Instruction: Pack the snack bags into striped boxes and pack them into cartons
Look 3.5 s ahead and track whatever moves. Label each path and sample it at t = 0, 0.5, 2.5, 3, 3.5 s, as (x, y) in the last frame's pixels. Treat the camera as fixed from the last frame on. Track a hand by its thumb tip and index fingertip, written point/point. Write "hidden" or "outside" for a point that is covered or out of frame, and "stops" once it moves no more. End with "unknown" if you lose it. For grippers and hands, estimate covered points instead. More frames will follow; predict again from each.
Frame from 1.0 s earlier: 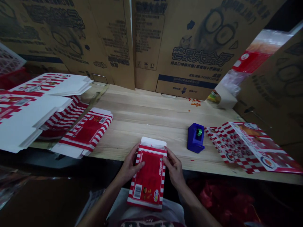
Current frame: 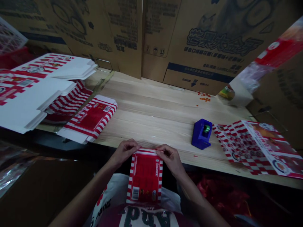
left hand: (140, 148)/(141, 152) (142, 145)/(140, 148) (149, 149)/(145, 150) (154, 150)/(151, 150) (156, 152)/(153, 152)

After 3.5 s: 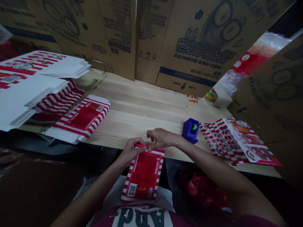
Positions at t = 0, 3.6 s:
right hand: (149, 151)/(150, 142) (64, 178)/(45, 175)

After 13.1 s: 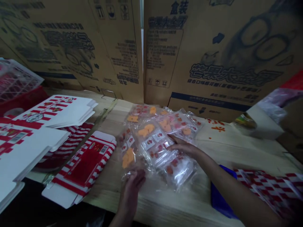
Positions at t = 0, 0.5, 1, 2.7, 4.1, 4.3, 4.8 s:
red and white striped box: (84, 166) (84, 166) (84, 166) (84, 166) (83, 165) (96, 179) outside
bunch of clear snack bags: (163, 144) (166, 138) (171, 144) (176, 135) stops
clear snack bag with orange pieces: (128, 150) (129, 157) (129, 157) (130, 190) (164, 175) (163, 173) (163, 173)
left hand: (138, 172)/(138, 170) (149, 166)/(159, 165) (149, 173)/(156, 175) (106, 224)/(121, 213) (92, 172)/(77, 146) (101, 203)/(84, 163) outside
right hand: (169, 148)/(165, 135) (172, 173)/(166, 148) (171, 190)/(163, 175) (154, 206)/(141, 188) (156, 196)/(161, 193) (135, 221)/(138, 192) outside

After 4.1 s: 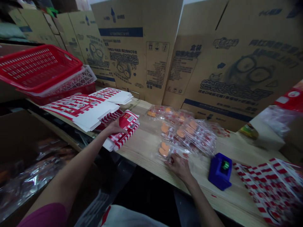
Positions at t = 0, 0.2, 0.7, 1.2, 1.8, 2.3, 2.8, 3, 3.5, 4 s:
red and white striped box: (122, 128) (134, 131) (158, 183) (161, 195) (158, 183) (165, 180) (162, 186) (160, 192) (162, 198) (162, 204)
left hand: (128, 133)/(121, 116) (135, 145)/(130, 121) (156, 182)/(152, 160) (164, 204)/(162, 187) (156, 180)/(158, 167) (158, 174)/(161, 175) (157, 165)/(158, 164) (158, 166)/(157, 162) (158, 164)/(156, 163) (160, 169)/(158, 168)
right hand: (167, 160)/(170, 161) (157, 154)/(158, 146) (168, 168)/(166, 164) (165, 178)/(170, 169) (167, 175)/(168, 166) (175, 167)/(175, 163) (172, 171)/(171, 167) (171, 174)/(175, 165) (179, 171)/(175, 170) (178, 178)/(179, 180)

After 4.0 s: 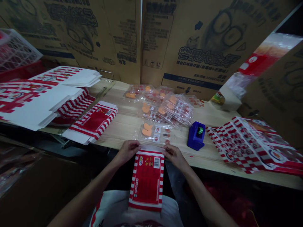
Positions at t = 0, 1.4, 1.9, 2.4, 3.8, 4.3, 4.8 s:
red and white striped box: (148, 178) (147, 177) (148, 176) (149, 177) (135, 162) (130, 171) (103, 166)
left hand: (143, 149)/(141, 149) (142, 151)/(141, 153) (143, 152)/(142, 152) (145, 151)/(145, 151) (113, 145)/(111, 142) (122, 188)/(138, 156) (105, 180)/(111, 152)
right hand: (161, 152)/(162, 153) (173, 150)/(172, 145) (201, 138)/(197, 139) unknown

